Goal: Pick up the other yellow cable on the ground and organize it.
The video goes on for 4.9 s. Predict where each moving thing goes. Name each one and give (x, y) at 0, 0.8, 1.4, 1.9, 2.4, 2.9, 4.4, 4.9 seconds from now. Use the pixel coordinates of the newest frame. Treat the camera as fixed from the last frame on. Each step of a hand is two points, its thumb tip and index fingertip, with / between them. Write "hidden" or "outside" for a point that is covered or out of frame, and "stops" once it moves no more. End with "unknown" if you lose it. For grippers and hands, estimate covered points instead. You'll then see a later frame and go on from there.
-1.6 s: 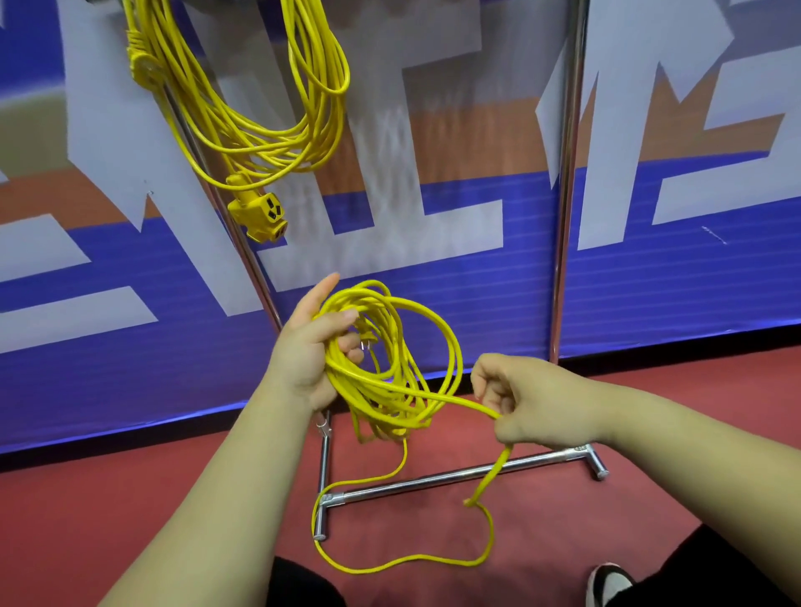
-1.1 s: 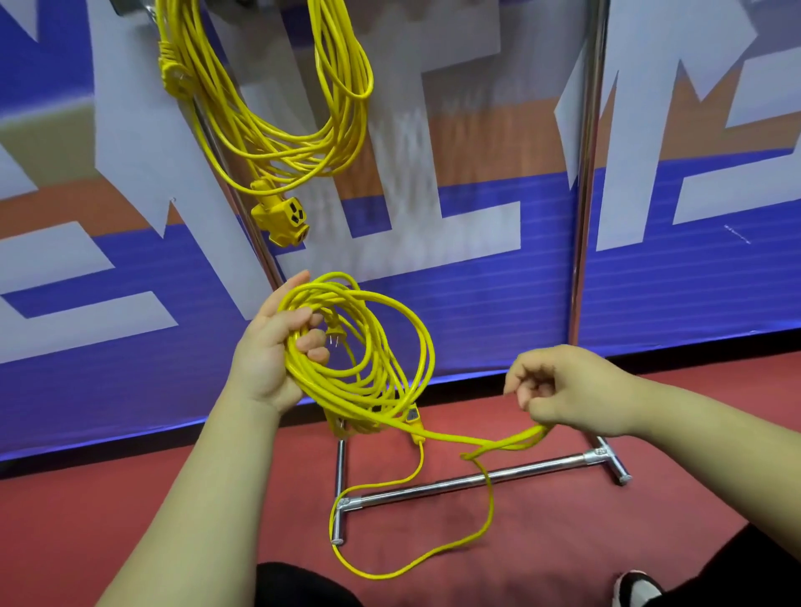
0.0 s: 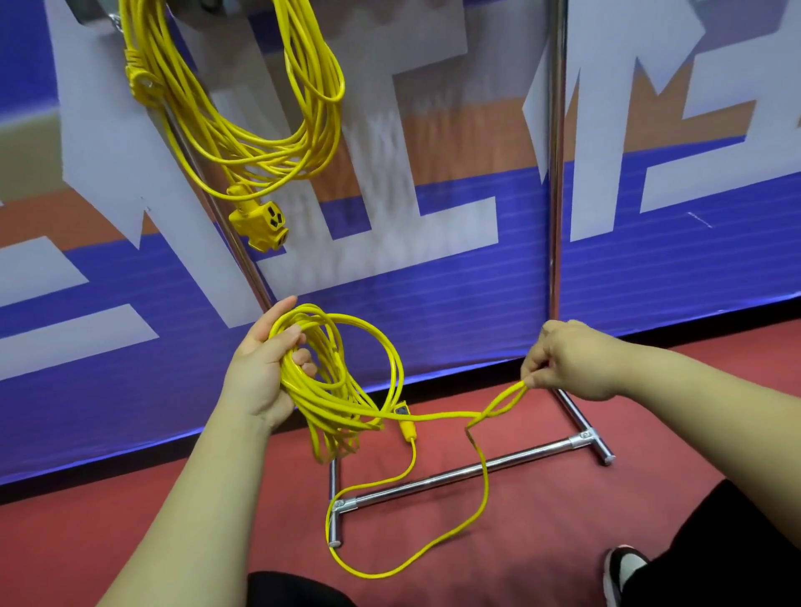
yellow extension cable: (340, 388) (344, 389) (373, 382) (432, 398) (448, 404) (464, 408) (442, 376) (395, 372)
left hand: (303, 328)/(299, 297) (303, 327)/(300, 297) (328, 315)/(329, 276) (399, 335)/(407, 279) (437, 348)/(442, 290) (439, 353)/(427, 288) (385, 318)/(390, 295) (340, 316)/(336, 311)
right hand: (523, 381)/(525, 384) (540, 345)/(523, 331) (541, 371)/(518, 375) (517, 352)/(510, 349) (497, 305)/(479, 277) (497, 316)/(456, 265) (463, 291)/(451, 264) (506, 325)/(481, 310)

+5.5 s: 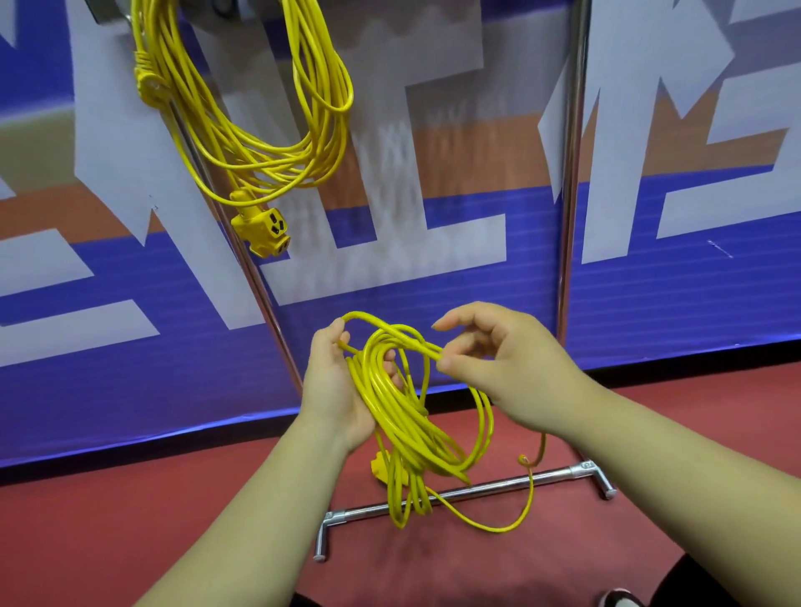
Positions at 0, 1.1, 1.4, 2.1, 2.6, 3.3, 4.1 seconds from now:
yellow extension cable: (413, 419) (328, 396) (347, 440) (396, 483) (325, 406) (334, 401) (346, 399)
left hand: (350, 319)/(376, 334) (295, 340)/(287, 281) (340, 386)/(343, 338) (437, 405)/(432, 399) (305, 324)/(307, 320) (302, 314)/(301, 311) (306, 327)/(294, 300)
right hand: (441, 362)/(436, 330) (476, 458)/(476, 435) (469, 425)/(470, 409) (434, 383)/(451, 366) (483, 411)/(477, 412) (526, 261)/(526, 247) (565, 450)/(570, 467)

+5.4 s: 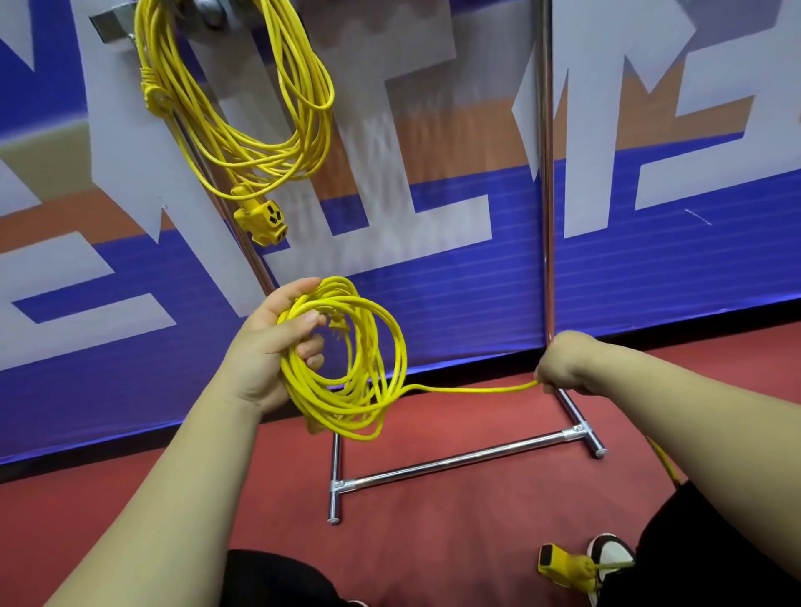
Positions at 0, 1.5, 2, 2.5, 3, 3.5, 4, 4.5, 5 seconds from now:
yellow extension cable: (345, 363) (437, 402) (416, 368) (401, 362) (346, 329) (358, 391) (389, 424) (389, 381) (358, 360)
left hand: (320, 318)/(324, 283) (423, 334)/(446, 332) (397, 302)/(389, 295) (383, 300)/(364, 288) (293, 278)/(285, 261) (356, 323)/(361, 298) (419, 353)/(424, 350) (398, 326)/(401, 325) (323, 297)/(330, 280)
right hand: (545, 377)/(544, 375) (439, 351)/(436, 329) (439, 366)/(447, 361) (413, 355)/(406, 347) (434, 418)/(439, 405) (445, 375)/(451, 375) (421, 341)/(427, 340) (462, 349)/(462, 339) (491, 364)/(488, 359)

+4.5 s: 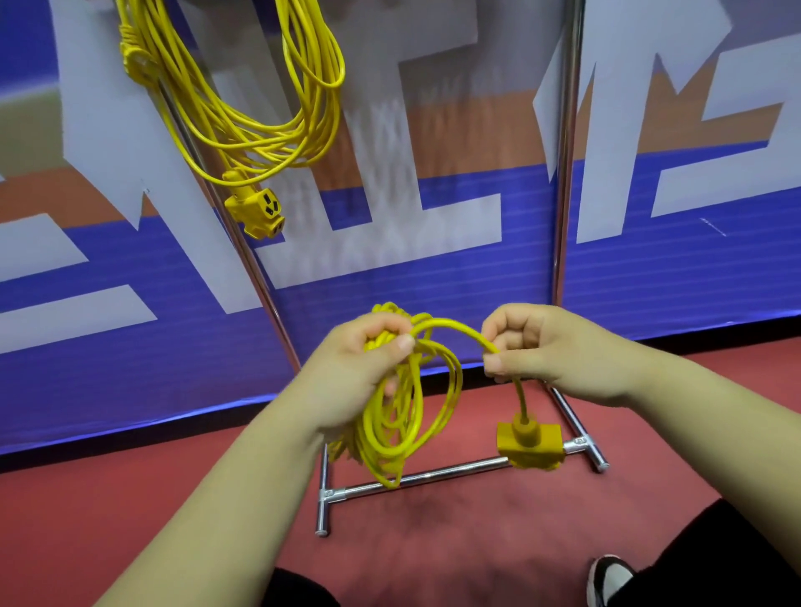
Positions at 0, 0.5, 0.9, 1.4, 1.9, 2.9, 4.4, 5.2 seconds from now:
yellow extension cable: (400, 400) (364, 374) (333, 357) (372, 379) (416, 419) (450, 423) (455, 432) (464, 435)
left hand: (413, 338)/(416, 337) (326, 300)/(334, 281) (271, 287)/(273, 275) (328, 305)/(338, 289) (413, 363)/(427, 330) (452, 344)/(451, 325) unknown
right hand: (484, 366)/(484, 355) (513, 383)/(509, 376) (540, 448)/(531, 448) (555, 424)/(553, 421) (507, 344)/(507, 345) (456, 326)/(458, 318) (464, 388)/(439, 289) unknown

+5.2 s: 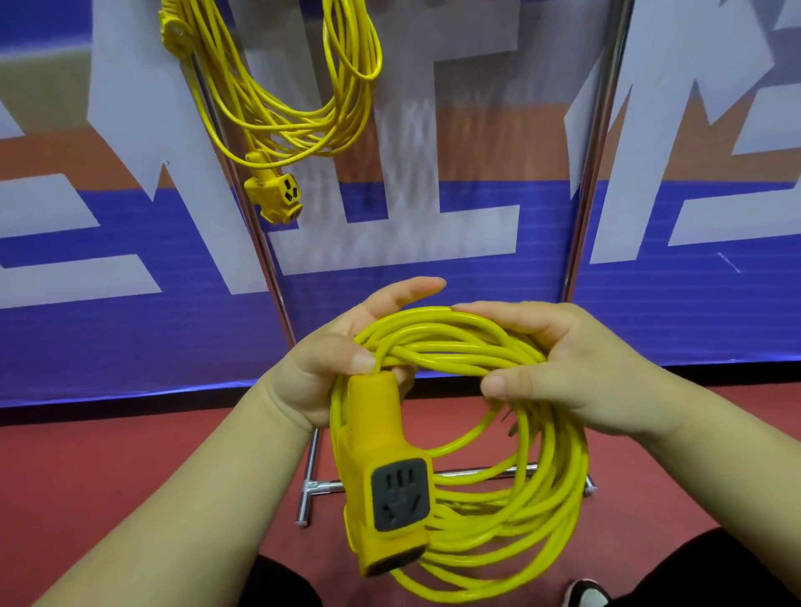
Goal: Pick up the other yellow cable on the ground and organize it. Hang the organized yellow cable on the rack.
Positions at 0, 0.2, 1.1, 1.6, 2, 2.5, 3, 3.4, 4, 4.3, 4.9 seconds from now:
yellow extension cable: (465, 446) (467, 447) (500, 415) (540, 196) outside outside outside outside outside outside outside

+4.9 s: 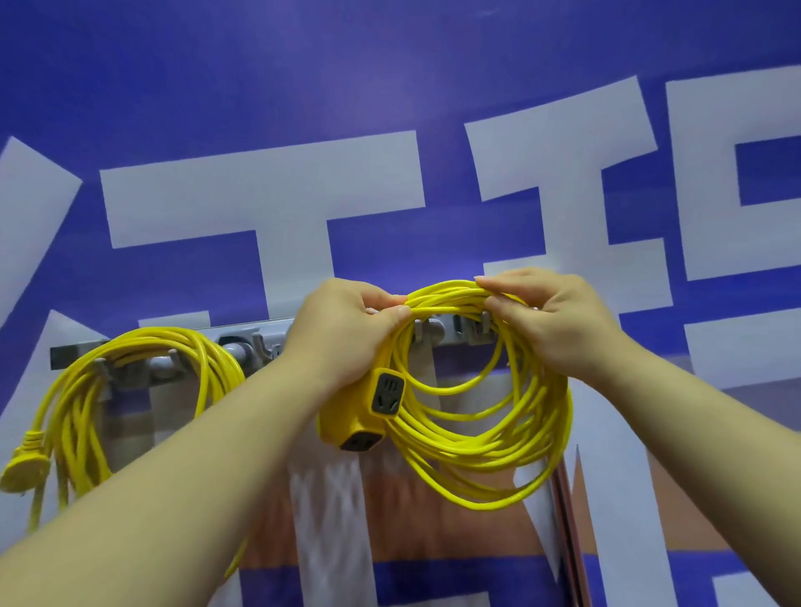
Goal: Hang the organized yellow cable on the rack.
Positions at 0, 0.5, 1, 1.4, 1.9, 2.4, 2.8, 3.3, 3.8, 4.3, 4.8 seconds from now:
yellow extension cable: (473, 394) (469, 399) (472, 400) (470, 400) (473, 399) (472, 401) (465, 403) (465, 405) (466, 415) (461, 411) (455, 407)
left hand: (408, 298)/(404, 298) (412, 306)/(408, 305) (405, 341)/(404, 301) (403, 343)/(397, 306) (417, 334)/(406, 296) (409, 307)/(401, 313) (412, 304)/(403, 313) (410, 316)/(400, 323) (405, 318)/(400, 311) (392, 315)/(392, 305) (384, 326)/(383, 320)
right hand: (491, 297)/(476, 276) (501, 315)/(482, 292) (499, 311)/(479, 291) (500, 311)/(480, 291) (500, 312)/(481, 292) (501, 311)/(482, 291) (434, 293)/(474, 291) (422, 310)/(428, 289) (427, 312)/(434, 277) (443, 293)/(439, 282) (439, 297)/(435, 286)

